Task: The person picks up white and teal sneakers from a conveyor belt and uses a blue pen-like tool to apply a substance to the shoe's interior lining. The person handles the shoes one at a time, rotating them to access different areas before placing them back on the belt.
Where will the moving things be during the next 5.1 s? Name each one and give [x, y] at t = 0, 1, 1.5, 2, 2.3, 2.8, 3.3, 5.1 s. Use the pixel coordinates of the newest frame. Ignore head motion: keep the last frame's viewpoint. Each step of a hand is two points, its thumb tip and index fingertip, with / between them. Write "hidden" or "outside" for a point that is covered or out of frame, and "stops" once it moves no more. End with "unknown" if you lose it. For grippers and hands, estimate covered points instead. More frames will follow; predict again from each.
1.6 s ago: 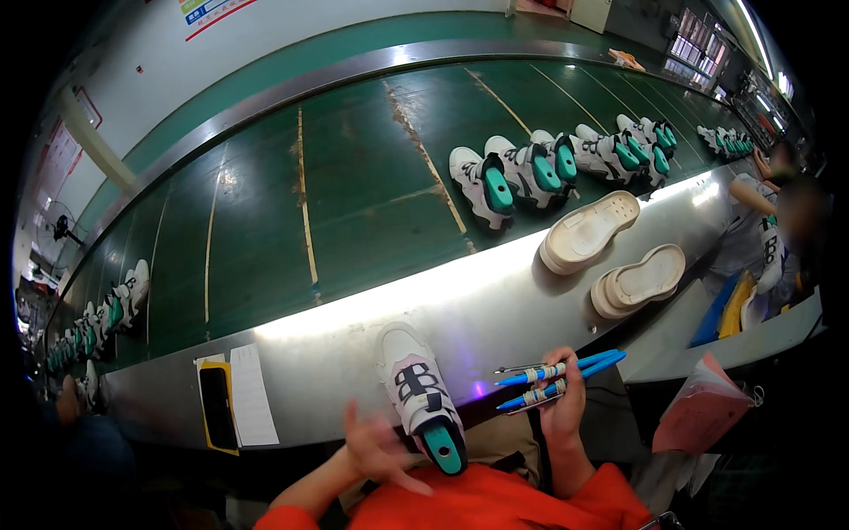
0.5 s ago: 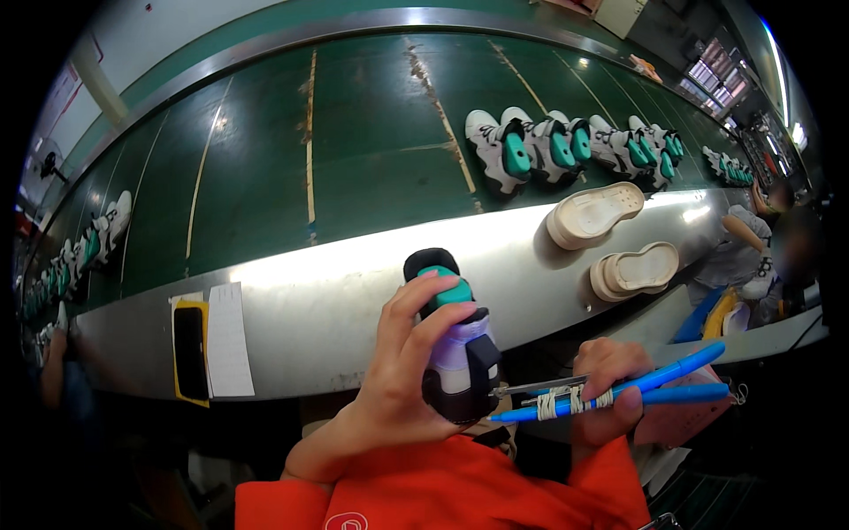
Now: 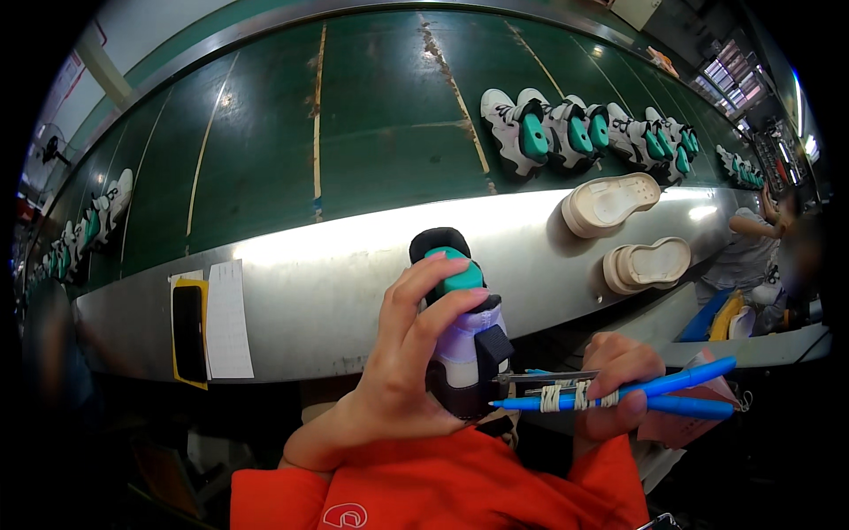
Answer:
blue double-pen marking tool: [610, 395] [644, 375] [662, 264] [586, 341] [550, 336] [517, 277] [519, 281] [524, 280]
white and teal sneaker: [459, 329] [464, 317] [439, 274] [448, 255] [471, 129] [474, 123] stops
left hand: [494, 383]/[482, 293] [500, 372]/[488, 259] [485, 333]/[435, 198] [441, 351]/[453, 330] [493, 204]/[500, 152] outside/[578, 498] outside [368, 270]/[360, 247]
right hand: [641, 408]/[591, 387] [626, 402]/[593, 374] [648, 259]/[603, 261] [603, 329]/[581, 333] [566, 321]/[543, 329] [531, 258]/[516, 268] [533, 254]/[525, 265] [537, 258]/[525, 265]

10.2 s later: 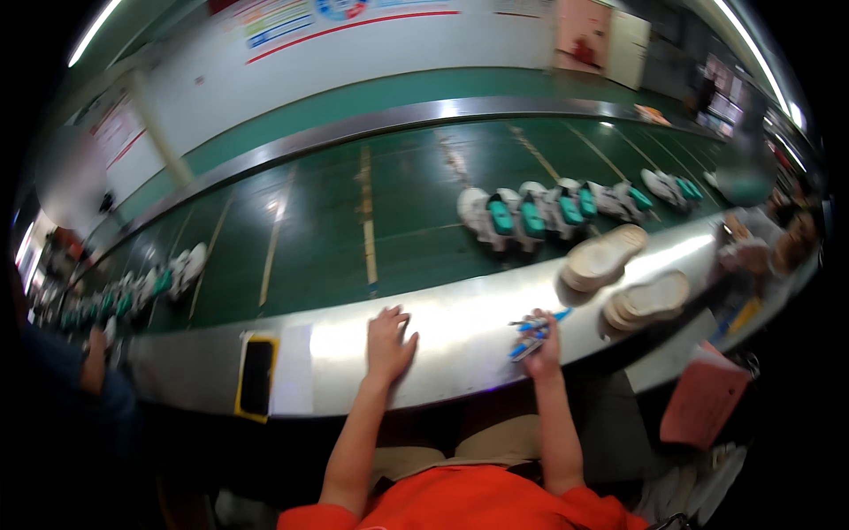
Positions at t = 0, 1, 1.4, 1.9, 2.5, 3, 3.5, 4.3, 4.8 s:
blue double-pen marking tool: [537, 333] [551, 330] [479, 310] [403, 304] [388, 307] [377, 305] [487, 376] [498, 397] [490, 390]
white and teal sneaker: [182, 270] [182, 270] [182, 270] [182, 270] [200, 265] [299, 251] [324, 252] [342, 276] [394, 327]
white and teal sneaker: hidden [172, 275] [172, 275] [172, 275] [183, 273] [277, 252] [292, 247] stops
left hand: [415, 336]/[407, 317] [246, 341]/[241, 330] [195, 322]/[187, 321] [166, 300]/[158, 305] [183, 290]/[176, 285] [275, 278]/[260, 258] [288, 272]/[265, 261] [326, 294]/[308, 264] [390, 390]/[347, 352]
right hand: [546, 312]/[538, 317] [560, 307]/[549, 312] [483, 283]/[472, 293] [402, 281]/[402, 298] [387, 285]/[386, 304] [377, 286]/[370, 301] [492, 357]/[480, 372] [503, 382]/[486, 393] [493, 372]/[477, 387]

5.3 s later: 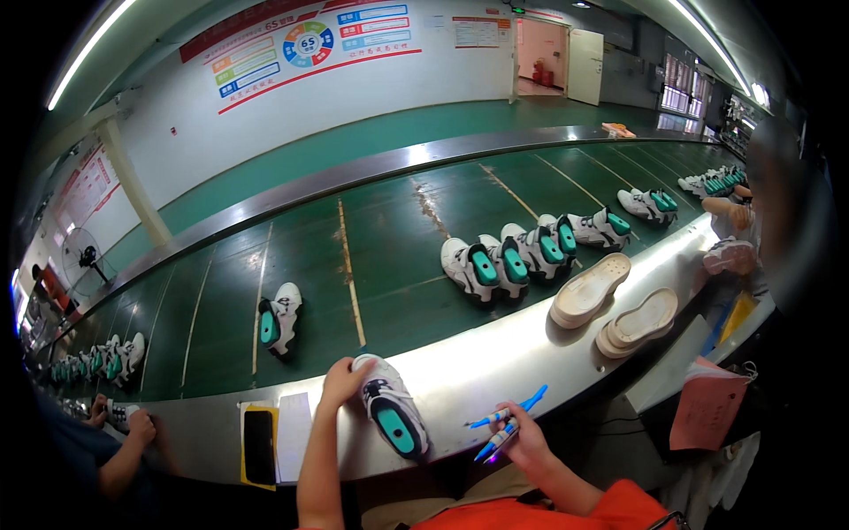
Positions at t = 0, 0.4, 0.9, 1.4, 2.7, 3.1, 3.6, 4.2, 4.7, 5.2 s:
blue double-pen marking tool: [508, 423] [511, 421] [510, 413] [520, 395] [481, 420] [501, 392] [532, 387] [502, 408] [514, 411] [528, 405]
white and teal sneaker: [393, 407] [395, 409] [415, 448] [417, 446] [422, 440] [427, 442] [403, 411] [413, 437] [420, 431] [404, 425]
left hand: [373, 361]/[359, 367] [383, 357]/[365, 355] [428, 426]/[395, 410] [432, 422]/[402, 402] [428, 406]/[406, 382] [440, 409]/[416, 384] [405, 366]/[379, 350] [384, 400]/[351, 379] [448, 474]/[472, 485] [428, 466]/[389, 402]
right hand: [509, 405]/[502, 408] [501, 424]/[502, 405] [500, 418]/[503, 401] [503, 399]/[515, 379] [460, 423]/[494, 407] [467, 402]/[491, 379] [520, 383]/[530, 365] [505, 385]/[496, 393] [517, 389]/[505, 401] [536, 381]/[524, 394]

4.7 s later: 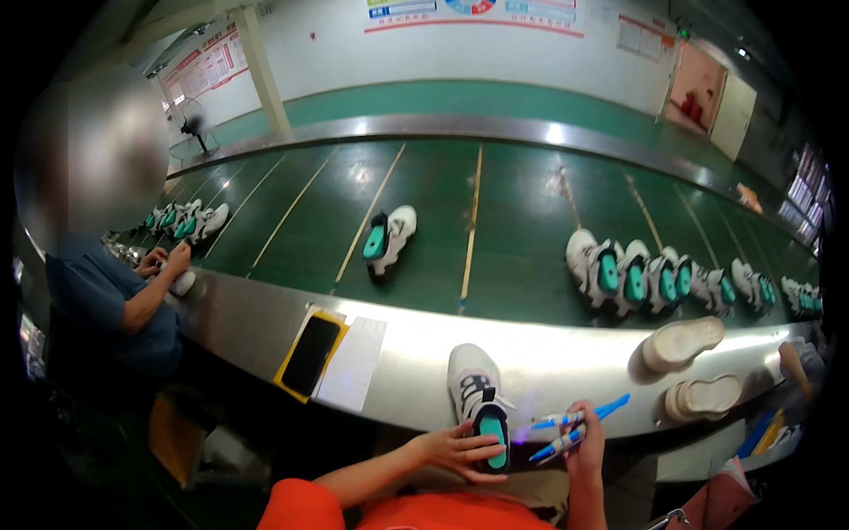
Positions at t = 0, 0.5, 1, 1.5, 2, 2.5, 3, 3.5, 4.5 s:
blue double-pen marking tool: [577, 425] [611, 427] [589, 435] [588, 442] [585, 446] [585, 435] [615, 428] [609, 411] [592, 400]
white and teal sneaker: [479, 404] [485, 395] [491, 396] [493, 394] [495, 391] [502, 385] [501, 380] [478, 403] [442, 237]
left hand: [484, 457]/[502, 478] [492, 446]/[499, 371] [502, 440]/[510, 371] [504, 440]/[514, 369] [505, 436]/[515, 369] [510, 432]/[522, 355] [514, 427]/[524, 347] [482, 464]/[505, 474] [391, 253]/[362, 216]
right hand: [591, 405]/[574, 412] [631, 407]/[611, 414] [590, 437]/[576, 429] [597, 444]/[583, 437] [586, 455]/[579, 439] [565, 447]/[567, 426] [612, 437]/[615, 411] [619, 397]/[608, 400] [606, 383]/[594, 386]

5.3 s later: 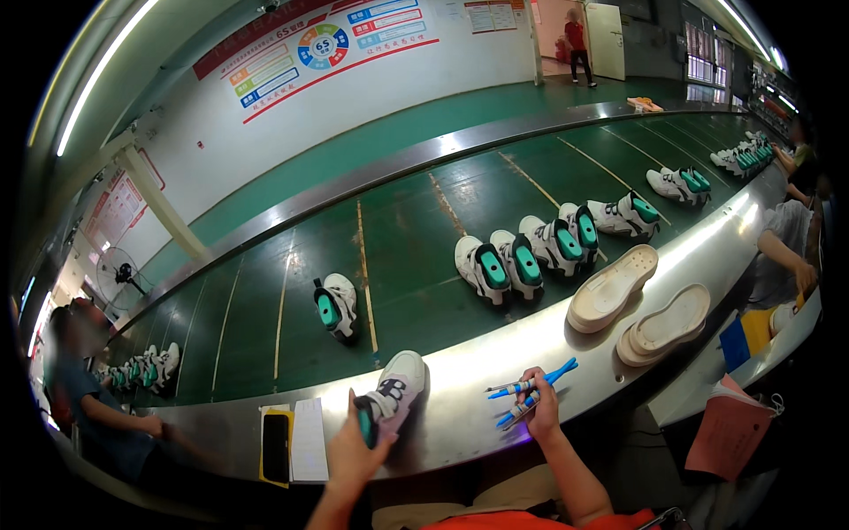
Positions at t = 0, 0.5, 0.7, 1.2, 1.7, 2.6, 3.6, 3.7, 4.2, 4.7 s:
blue double-pen marking tool: [531, 391] [533, 390] [536, 390] [540, 383] [545, 414] [500, 450] [551, 416] [546, 421] [527, 423] [538, 436]
white and teal sneaker: [390, 397] [411, 401] [415, 400] [444, 453] [444, 445] [454, 443] [419, 420] [426, 433] [428, 440] [410, 445]
left hand: [393, 439]/[348, 395] [372, 372]/[362, 372] [407, 351]/[400, 357] [460, 428]/[437, 402] [452, 421]/[431, 395] [454, 422]/[437, 393] [406, 373]/[387, 363] [413, 387]/[390, 373] [451, 494]/[466, 503] [423, 483]/[376, 421]
right hand: [539, 375]/[527, 382] [543, 371]/[531, 380] [544, 369]/[533, 377] [533, 379]/[544, 365] [533, 413]/[567, 391] [473, 444]/[536, 438] [555, 397]/[548, 395] [553, 400]/[541, 405] [534, 402]/[520, 409] [550, 418]/[537, 423]

